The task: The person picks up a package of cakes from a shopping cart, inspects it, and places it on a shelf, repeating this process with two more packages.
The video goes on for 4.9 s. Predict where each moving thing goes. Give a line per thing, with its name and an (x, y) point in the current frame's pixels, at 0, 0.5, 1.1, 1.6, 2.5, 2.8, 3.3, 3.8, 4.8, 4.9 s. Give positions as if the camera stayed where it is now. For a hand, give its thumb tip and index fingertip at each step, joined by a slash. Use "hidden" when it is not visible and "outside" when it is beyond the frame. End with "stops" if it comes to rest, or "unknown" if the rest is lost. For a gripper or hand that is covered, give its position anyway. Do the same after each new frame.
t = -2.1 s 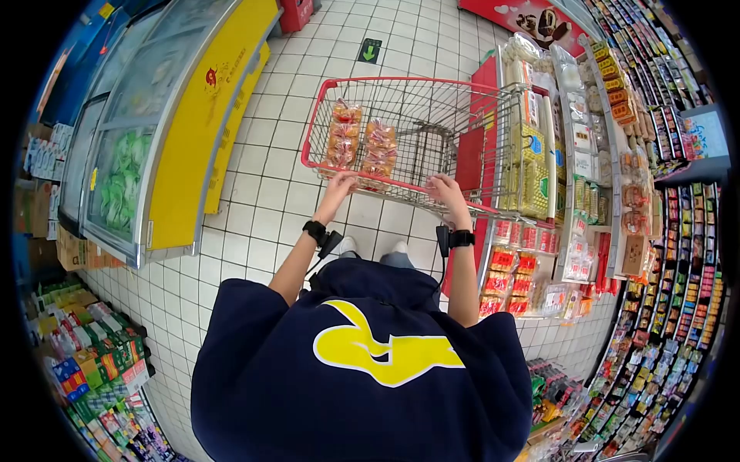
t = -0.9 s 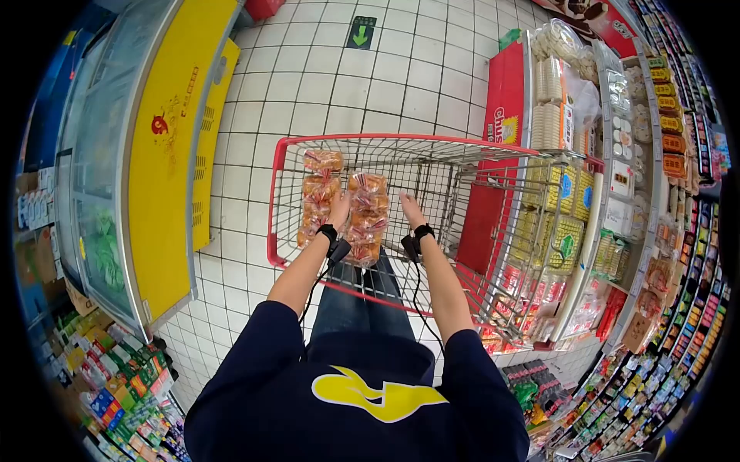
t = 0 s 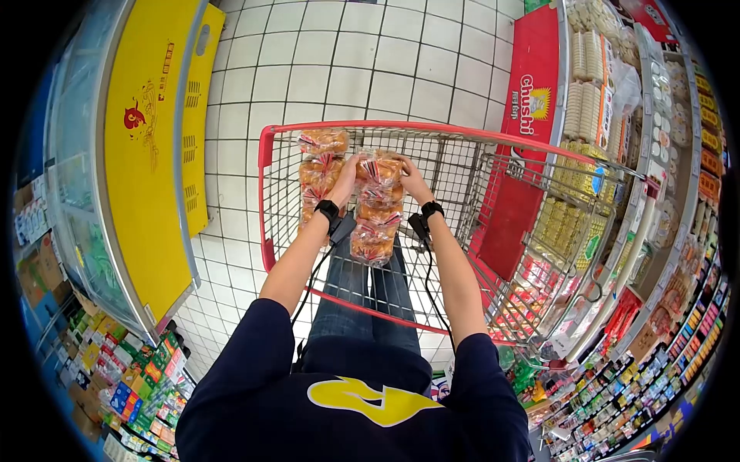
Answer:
red-labeled cake package: (379, 172) (390, 183) (391, 276) (430, 339) (471, 368) (496, 386) (494, 423) (478, 429) (534, 381) (538, 373)
left hand: (356, 155)/(368, 156) (363, 196)/(366, 165) (381, 293)/(360, 241) (396, 382)/(391, 315) (460, 390)/(475, 347) (496, 401)/(511, 368) (500, 432)/(512, 415) (487, 438)/(496, 425) (544, 381)/(547, 371) (547, 375)/(549, 364)
right hand: (400, 177)/(392, 154) (420, 188)/(412, 170) (463, 274)/(433, 238) (469, 361)/(476, 314) (503, 398)/(514, 362) (514, 417)/(529, 386) (497, 443)/(507, 426) (478, 442)/(482, 429) (533, 394)/(534, 386) (536, 384)/(535, 376)

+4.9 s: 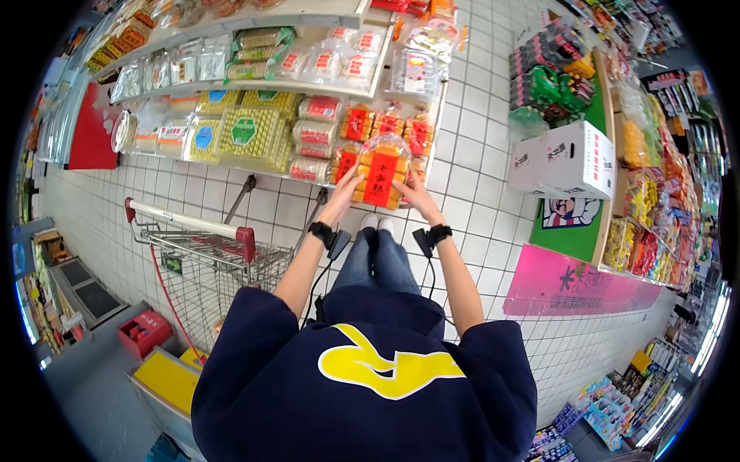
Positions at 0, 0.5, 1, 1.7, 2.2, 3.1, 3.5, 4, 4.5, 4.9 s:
red-labeled cake package: (380, 176) (368, 137) (360, 125) stops
left hand: (361, 175)/(361, 163) (350, 144)/(351, 142) (348, 134)/(345, 128) (352, 134)/(342, 126) (350, 139)/(350, 136) (335, 226)/(337, 212) (288, 268)/(286, 256) (242, 348)/(236, 340) (233, 373)/(228, 366) (220, 355)/(219, 349)
right hand: (394, 181)/(409, 164) (379, 142)/(387, 137) (368, 127)/(376, 124) (366, 122)/(371, 122) (375, 131)/(376, 129) (395, 179)/(395, 186) (338, 190)/(340, 193) (238, 269)/(243, 268) (204, 324)/(206, 312) (192, 337)/(195, 328)

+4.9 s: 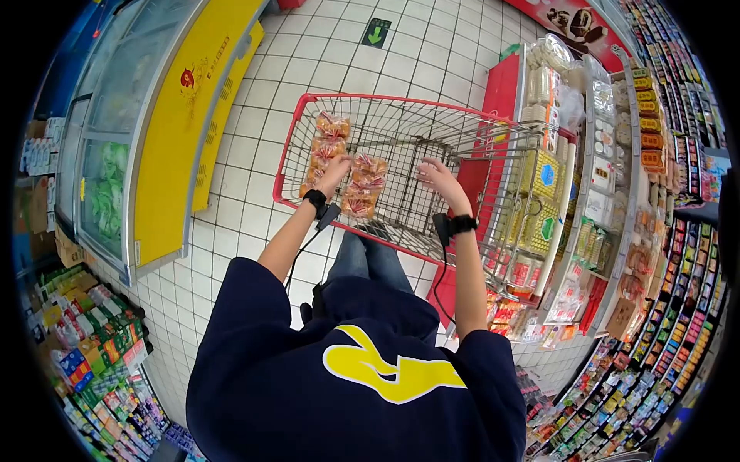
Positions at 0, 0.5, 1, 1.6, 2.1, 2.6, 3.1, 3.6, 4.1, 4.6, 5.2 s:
red-labeled cake package: (369, 169) (369, 169) (371, 165) (375, 156) (383, 145) (389, 155) (433, 185) (446, 220) (455, 242) (465, 261) (499, 331)
left hand: (348, 160)/(352, 155) (358, 143)/(354, 147) (359, 146)/(365, 151) (364, 133)/(367, 144) (373, 153)/(369, 132) (376, 138)/(368, 120) (414, 185)/(405, 144) (429, 216)/(428, 171) (440, 235)/(446, 197) (456, 250)/(467, 217) (504, 325)/(521, 304)
right hand: (423, 163)/(421, 158) (399, 167)/(399, 161) (384, 171)/(382, 154) (388, 163)/(382, 149) (403, 147)/(396, 137) (418, 141)/(418, 131) (455, 191)/(471, 160) (466, 230)/(483, 200) (472, 262)/(493, 234) (474, 285)/(502, 262) (497, 351)/(519, 338)

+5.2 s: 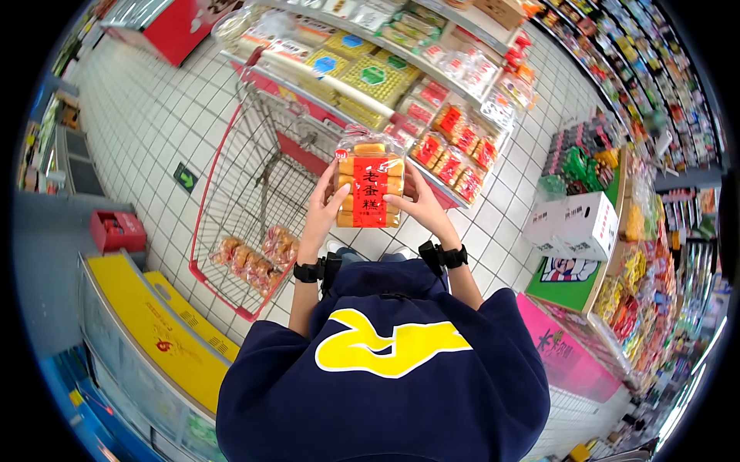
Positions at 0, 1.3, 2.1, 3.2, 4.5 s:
red-labeled cake package: (370, 186) (511, 203) (511, 158) (478, 135) (470, 135)
left hand: (347, 185)/(338, 158) (505, 205)/(499, 184) (502, 154)/(495, 143) (467, 135)/(462, 133) (481, 120)/(481, 119)
right hand: (388, 196)/(404, 157) (522, 216)/(526, 200) (522, 165)/(523, 163) (485, 138)/(486, 139) (503, 144)/(498, 147)

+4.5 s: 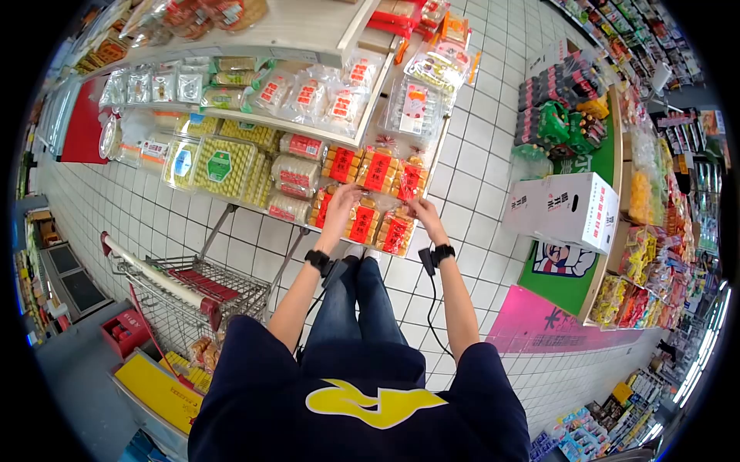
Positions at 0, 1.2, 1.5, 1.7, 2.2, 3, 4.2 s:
left hand: (353, 189)/(357, 179) (262, 323)/(264, 318) (245, 365)/(245, 359) (237, 378)/(237, 373) (229, 420)/(228, 416) (217, 435)/(215, 431) (199, 366)/(201, 361)
right hand: (411, 192)/(407, 197) (359, 261)/(361, 268) (286, 294)/(296, 297) (256, 331)/(266, 333) (220, 384)/(228, 385) (186, 401)/(191, 400) (211, 335)/(213, 329)

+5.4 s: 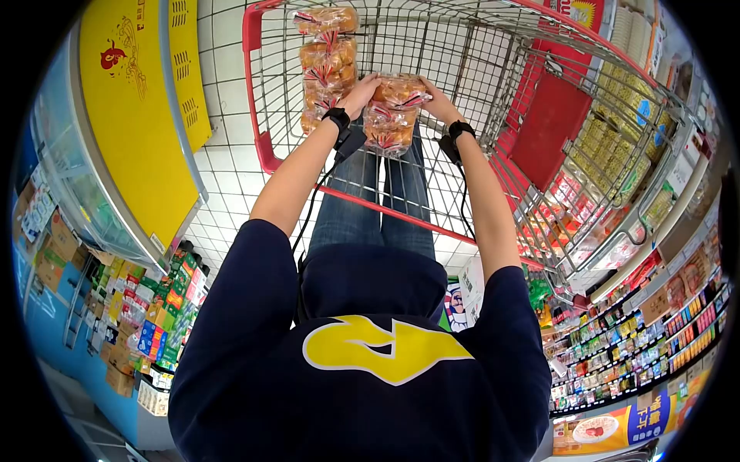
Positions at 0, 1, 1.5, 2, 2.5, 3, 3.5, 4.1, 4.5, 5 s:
red-labeled cake package: (399, 92) (402, 105) (439, 271) (443, 392) (410, 400) (445, 389) (500, 386) (491, 386) (481, 385) (503, 370)
left hand: (382, 77)/(379, 73) (361, 106)/(361, 72) (396, 312)/(357, 170) (392, 398)/(372, 355) (369, 404)/(356, 375) (406, 406)/(422, 370) (490, 393)/(524, 364) (492, 391)/(514, 382) (484, 389)/(501, 380) (509, 370)/(523, 361)
right hand: (414, 101)/(418, 73) (422, 122)/(433, 79) (520, 263)/(514, 198) (472, 409)/(570, 373) (437, 410)/(521, 404) (466, 403)/(529, 378) (505, 401)/(541, 391) (488, 396)/(505, 389) (478, 394)/(490, 390) (499, 382)/(507, 379)

